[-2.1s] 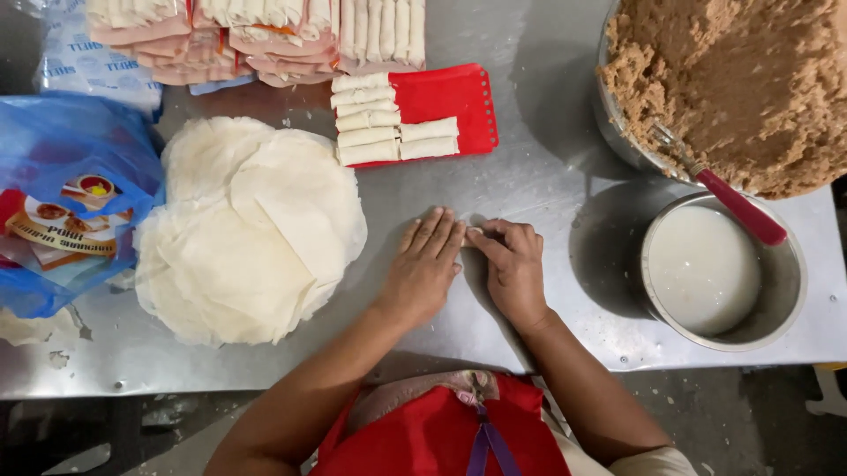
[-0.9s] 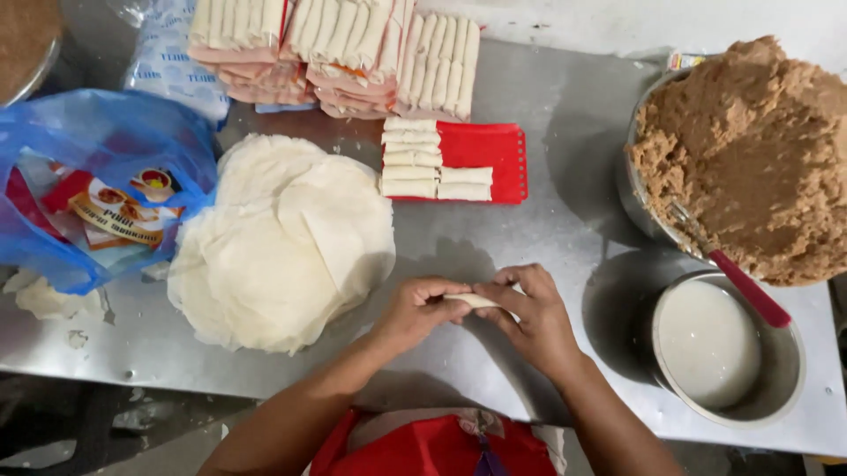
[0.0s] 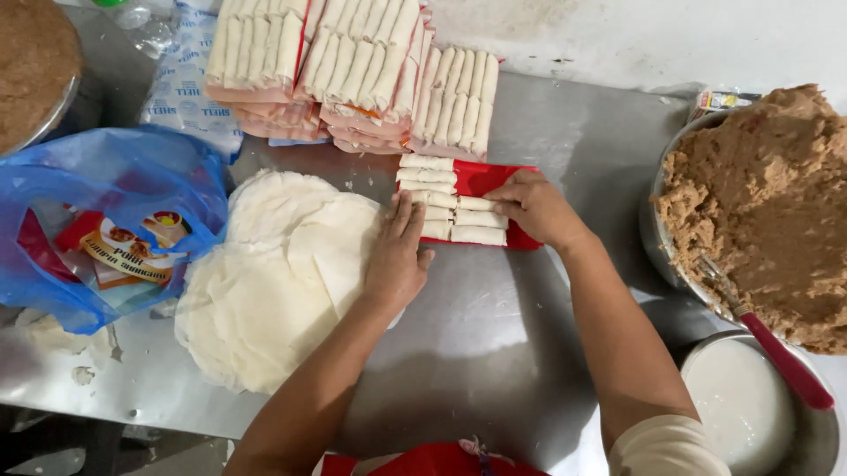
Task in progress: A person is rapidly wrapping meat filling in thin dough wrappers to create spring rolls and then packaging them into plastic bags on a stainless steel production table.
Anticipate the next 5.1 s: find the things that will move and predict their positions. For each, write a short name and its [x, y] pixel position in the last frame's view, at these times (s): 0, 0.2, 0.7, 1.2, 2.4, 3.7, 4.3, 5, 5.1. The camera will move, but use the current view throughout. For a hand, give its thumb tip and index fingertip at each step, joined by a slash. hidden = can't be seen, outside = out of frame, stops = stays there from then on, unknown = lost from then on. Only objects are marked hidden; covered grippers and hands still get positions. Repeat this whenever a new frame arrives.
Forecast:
thin dough wrapper / spring roll: hidden hidden [337, 291] [420, 304] [495, 327] stops
red-handled fork: [760, 329] [760, 329] [760, 329] [760, 329] [757, 310] [545, 373] [548, 381] [537, 364] [568, 337]
left hand: [429, 254]/[421, 205] [432, 255]/[422, 205] [361, 269]/[356, 270] [417, 319]/[415, 302] [482, 389]/[486, 393] [475, 392]/[475, 390] stops
right hand: [498, 208]/[489, 198] [491, 209]/[483, 197] [452, 300]/[452, 264] [444, 321]/[473, 243] [767, 324]/[772, 326] [573, 396]/[550, 370] [571, 400]/[549, 380] [549, 381]/[532, 361] [584, 366]/[574, 356]

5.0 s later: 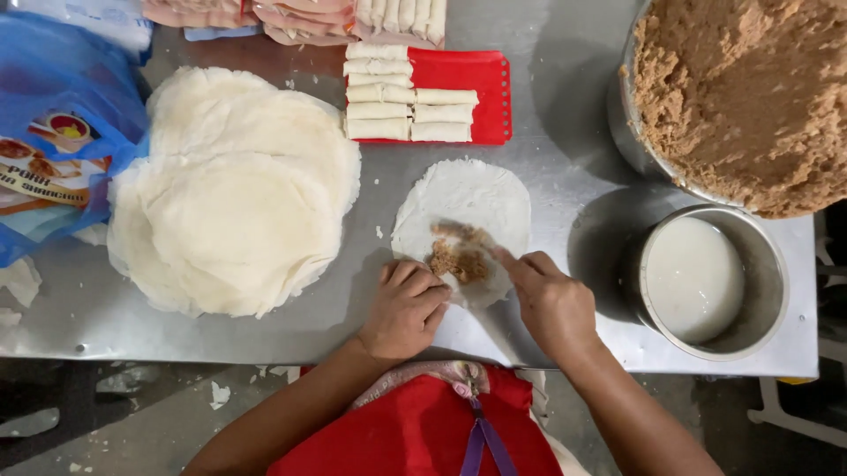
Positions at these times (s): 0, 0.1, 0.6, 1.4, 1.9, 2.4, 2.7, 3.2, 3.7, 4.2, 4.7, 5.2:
thin dough wrapper / spring roll: [462, 231] [462, 231] [479, 215] [470, 211] [463, 234] [465, 232] [466, 232] [451, 233] [461, 235] [465, 241] [465, 240] [457, 240]
red-handled fork: [506, 259] [535, 228] [709, 174] [704, 180] stops
left hand: [449, 299]/[449, 295] [448, 294]/[447, 296] [458, 207]/[464, 194] [426, 219]/[427, 202] [451, 279]/[462, 269] [475, 271]/[479, 260] [475, 270]/[480, 260] [427, 296]/[441, 272] [450, 276]/[460, 236] [454, 284]/[458, 282] [455, 283]/[466, 272] [454, 283]/[472, 269]
right hand: [518, 275]/[500, 257] [551, 256]/[542, 247] [693, 207]/[725, 149] [499, 251]/[507, 232] [484, 283]/[481, 273] [493, 274]/[493, 270] [499, 278]/[504, 278] [473, 274]/[473, 252] [470, 282]/[467, 274] [569, 293]/[596, 258] [551, 280]/[575, 239] [452, 255]/[449, 220]

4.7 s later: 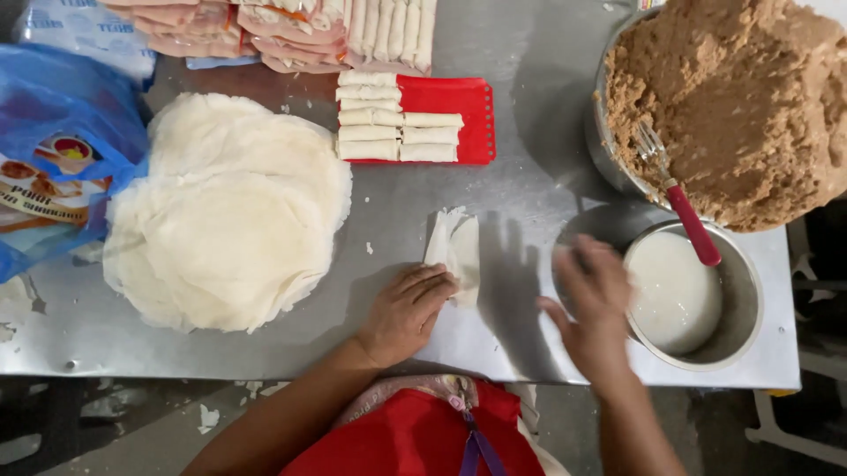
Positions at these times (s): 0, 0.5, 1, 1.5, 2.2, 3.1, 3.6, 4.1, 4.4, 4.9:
thin dough wrapper / spring roll: [454, 257] [446, 256] [455, 257] [454, 248] [459, 247] [460, 227] [474, 219] [466, 209] [454, 204] [433, 110]
left hand: [445, 298]/[456, 287] [445, 298]/[461, 284] [436, 287]/[440, 277] [444, 276]/[448, 267] [446, 247]/[441, 244] [449, 213]/[441, 211] [458, 235]/[467, 209] [461, 224]/[460, 207] [437, 207]/[441, 193] [394, 194]/[388, 159]
right hand: [538, 294]/[560, 254] [442, 270]/[439, 237] [461, 305]/[457, 281] [464, 265]/[466, 247] [469, 245]/[472, 248] [477, 215]/[480, 218] [495, 224]/[475, 214] [471, 233]/[465, 217] [458, 219]/[455, 212] [463, 118]/[449, 106]

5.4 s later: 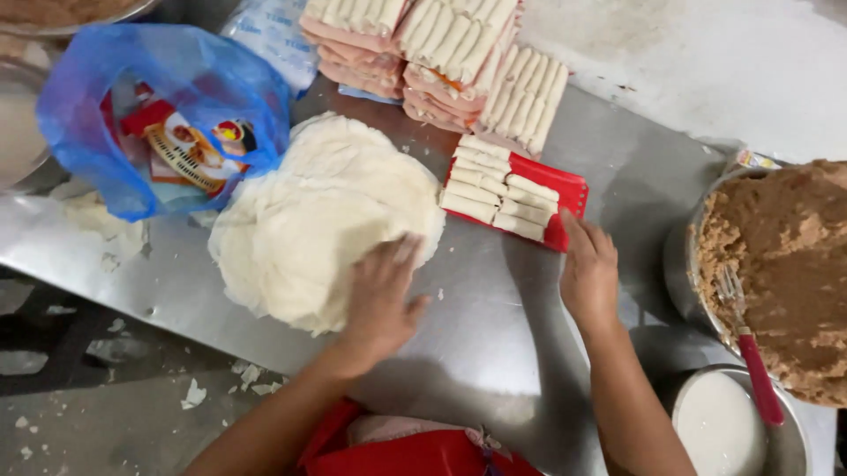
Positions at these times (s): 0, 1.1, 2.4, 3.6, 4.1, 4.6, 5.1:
thin dough wrapper / spring roll: hidden [346, 271] [510, 315] [510, 315] [510, 315] [510, 315] [521, 308]
red-handled fork: [748, 346] [748, 346] [780, 332] [563, 380] [543, 358] [550, 364] [762, 343]
left hand: [424, 297]/[423, 239] [401, 270]/[404, 266] [482, 372]/[484, 358] [477, 367]/[478, 365] [483, 373]/[484, 373] [482, 371]/[484, 371] [504, 319]/[508, 326]
right hand: [574, 249]/[561, 216] [492, 325]/[495, 295] [777, 339]/[775, 303] [583, 395]/[561, 377] [550, 379]/[536, 357] [566, 396]/[550, 365] [762, 361]/[796, 327]

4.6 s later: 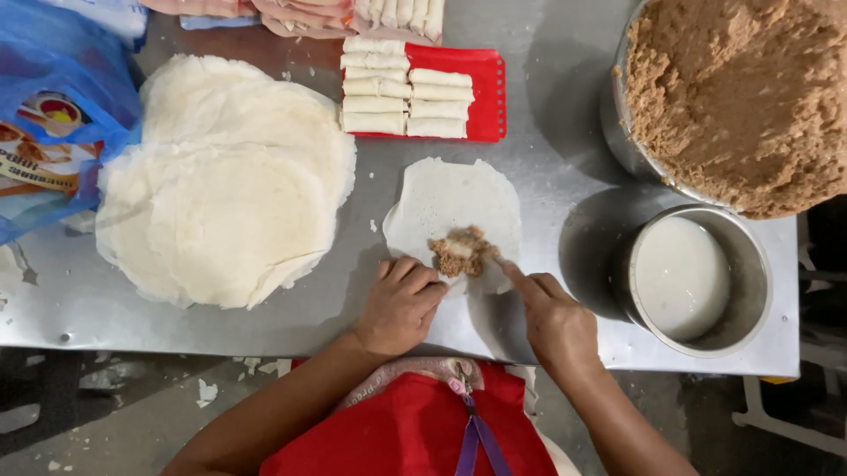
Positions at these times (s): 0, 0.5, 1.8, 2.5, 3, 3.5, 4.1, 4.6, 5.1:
red-handled fork: [503, 264] [706, 177] stops
left hand: [441, 292]/[443, 291] [451, 234]/[456, 240] [461, 270]/[476, 257] [454, 257]/[482, 241] [448, 271]/[472, 265] [452, 284]/[471, 275] [442, 279]/[467, 262] [446, 253]/[448, 257] [452, 263]/[461, 259]
right hand: [528, 290]/[507, 266] [713, 197]/[740, 149] [481, 268]/[488, 248] [457, 271]/[464, 251] [603, 306]/[676, 256] [478, 283]/[491, 219] [467, 240]/[476, 189] [455, 273]/[464, 252] [461, 272]/[464, 251]

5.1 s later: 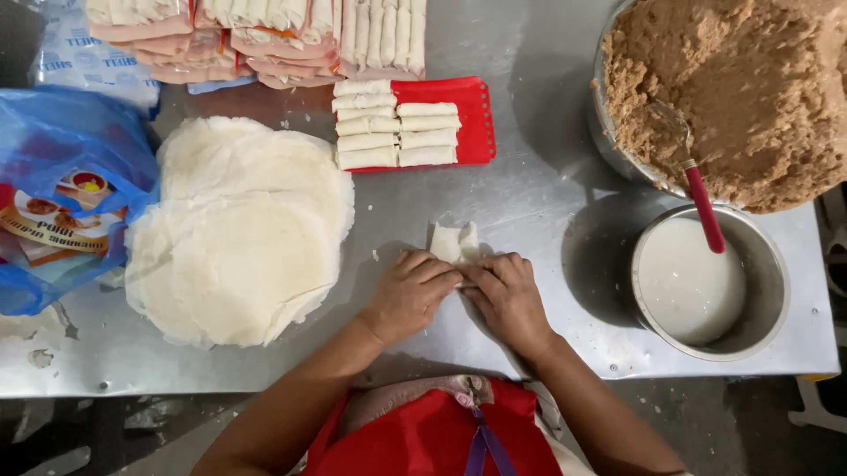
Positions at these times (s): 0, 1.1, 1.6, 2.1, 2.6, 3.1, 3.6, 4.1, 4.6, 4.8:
thin dough wrapper / spring roll: [455, 255] [460, 261] [462, 242] [469, 238] [469, 253] [456, 270] [441, 185] [421, 96] stops
left hand: [452, 283]/[461, 278] [445, 261]/[451, 248] [447, 244]/[457, 225] [454, 253]/[462, 219] [455, 249]/[456, 230] [463, 280]/[462, 260] [424, 212]/[416, 174] [405, 199]/[388, 157] [407, 242]/[386, 184] [322, 286]/[269, 231]
right hand: [463, 290]/[464, 270] [467, 271]/[472, 255] [475, 229]/[477, 230] [497, 254]/[487, 224] [617, 307]/[640, 286] [470, 278]/[465, 261] [450, 192]/[455, 180] [422, 101]/[417, 91] [445, 106]/[441, 71] [443, 161]/[438, 157]

